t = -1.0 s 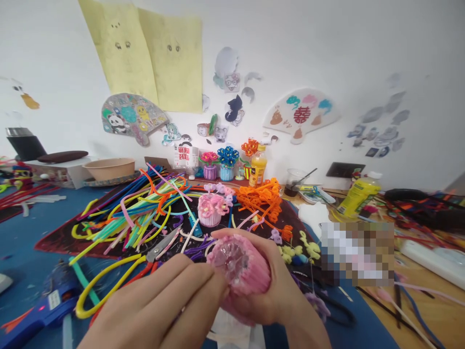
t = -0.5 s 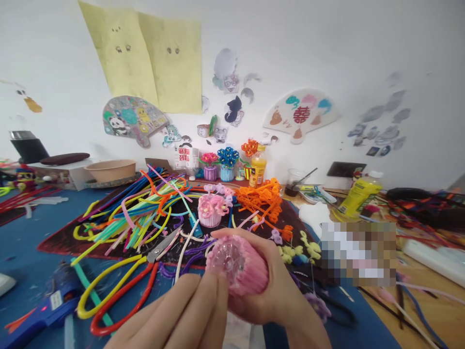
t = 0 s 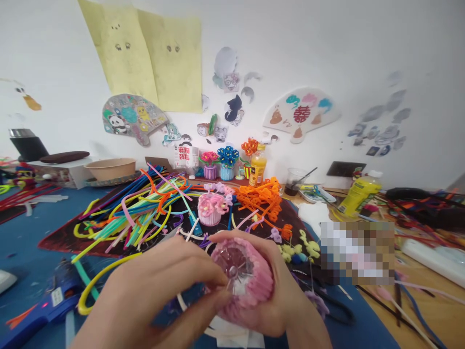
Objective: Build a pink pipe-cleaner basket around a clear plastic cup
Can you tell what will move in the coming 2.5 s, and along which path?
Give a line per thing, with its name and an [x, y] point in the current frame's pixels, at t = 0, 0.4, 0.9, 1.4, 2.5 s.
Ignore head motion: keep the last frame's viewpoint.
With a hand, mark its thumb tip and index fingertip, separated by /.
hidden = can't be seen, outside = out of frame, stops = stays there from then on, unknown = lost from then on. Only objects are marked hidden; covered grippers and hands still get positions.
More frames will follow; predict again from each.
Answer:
pink pipe-cleaner basket around clear cup: [242, 274] [244, 277] [245, 277] [235, 227] [240, 212]
left hand: [223, 291]/[227, 291] [237, 296]/[214, 298] [237, 287]/[216, 291] [231, 215]/[222, 191] [239, 219]/[234, 188]
right hand: [221, 321]/[217, 242] [228, 335]/[227, 243] [229, 322]/[229, 237] [225, 253]/[230, 195] [223, 228]/[235, 191]

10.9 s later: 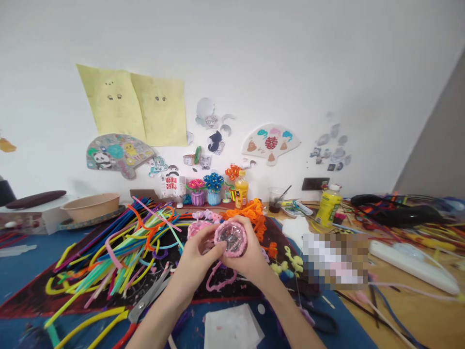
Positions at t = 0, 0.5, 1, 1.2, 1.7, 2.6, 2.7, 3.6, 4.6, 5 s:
pink pipe-cleaner basket around clear cup: [231, 238] [231, 236] [226, 244] [227, 246] [222, 247] [224, 260] [231, 250] [237, 240] [224, 269] [225, 270]
long pale pink pipe cleaner: [171, 341] [171, 341] [171, 341] [171, 341] [171, 341] [171, 341] [171, 341] [151, 266] [210, 269] [214, 284]
left hand: [229, 240]/[225, 226] [220, 232]/[224, 221] [218, 235]/[222, 225] [216, 235]/[222, 226] [210, 232]/[218, 228] [212, 240]/[216, 227] [187, 228]/[196, 223] [137, 284]/[137, 294] [193, 257]/[208, 269] [195, 276]/[213, 281]
right hand: [217, 256]/[230, 224] [216, 251]/[232, 221] [211, 260]/[225, 225] [214, 261]/[220, 230] [212, 278]/[219, 221] [220, 259]/[218, 243] [224, 247]/[226, 234] [223, 253]/[235, 218] [219, 286]/[216, 250] [228, 283]/[213, 251]

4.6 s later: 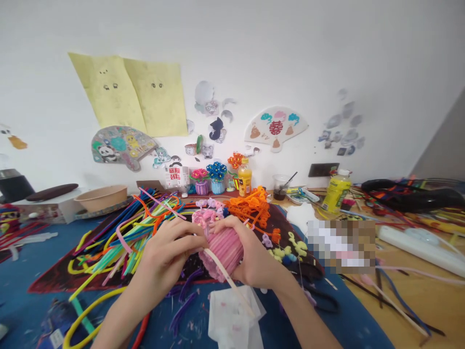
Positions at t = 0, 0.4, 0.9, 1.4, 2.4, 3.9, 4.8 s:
pink pipe-cleaner basket around clear cup: [224, 253] [224, 254] [223, 271] [229, 250] [215, 255] stops
long pale pink pipe cleaner: [209, 253] [212, 266] [212, 288] [205, 254] [196, 253] [186, 273] [182, 228]
left hand: [192, 242]/[207, 253] [195, 260]/[212, 264] [196, 297]/[210, 287] [192, 256]/[203, 259] [191, 255]/[199, 256] [210, 292]/[196, 246] [178, 235]/[189, 246]
right hand: [219, 269]/[215, 236] [228, 266]/[212, 237] [237, 282]/[206, 258] [244, 260]/[219, 250] [214, 253]/[216, 262] [245, 233]/[245, 229] [238, 222]/[238, 220]

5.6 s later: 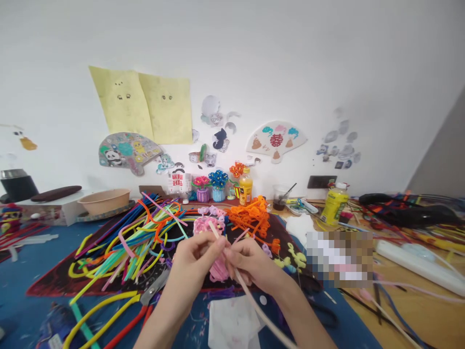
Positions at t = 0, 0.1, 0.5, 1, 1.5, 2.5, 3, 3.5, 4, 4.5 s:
pink pipe-cleaner basket around clear cup: [220, 266] [220, 266] [220, 266] [220, 266] [220, 266] [219, 258] [234, 234] [224, 257] [208, 276] [205, 297]
long pale pink pipe cleaner: [247, 292] [261, 292] [223, 242] [233, 238] [219, 245] [179, 257] [192, 255] [202, 253] [185, 283] [188, 298]
left hand: [228, 237]/[224, 253] [212, 229]/[212, 243] [192, 231]/[194, 237] [185, 243]/[177, 244] [199, 248]/[200, 239] [143, 249]/[152, 242] unknown
right hand: [227, 250]/[229, 282] [230, 246]/[224, 274] [229, 240]/[224, 243] [233, 236]/[230, 239] [227, 241]/[223, 243] [219, 253]/[216, 233] [231, 232]/[234, 218] [231, 230]/[208, 256] [206, 312]/[197, 260] [206, 338]/[193, 287]

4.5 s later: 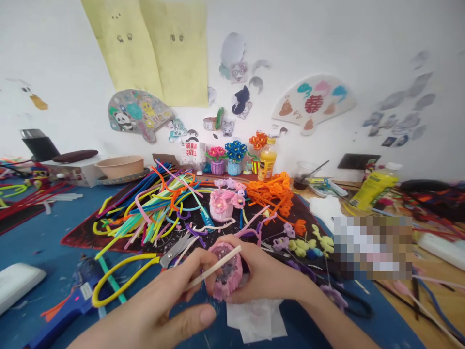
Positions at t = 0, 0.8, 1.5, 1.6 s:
long pale pink pipe cleaner: [207, 273] [205, 248] [195, 248] [193, 253]
left hand: [214, 304]/[219, 273] [219, 245]/[214, 263] [211, 244]/[207, 256] [211, 244]/[206, 259]
right hand: [226, 310]/[211, 260] [231, 301]/[215, 246] [229, 301]/[214, 243] [227, 296]/[216, 242]

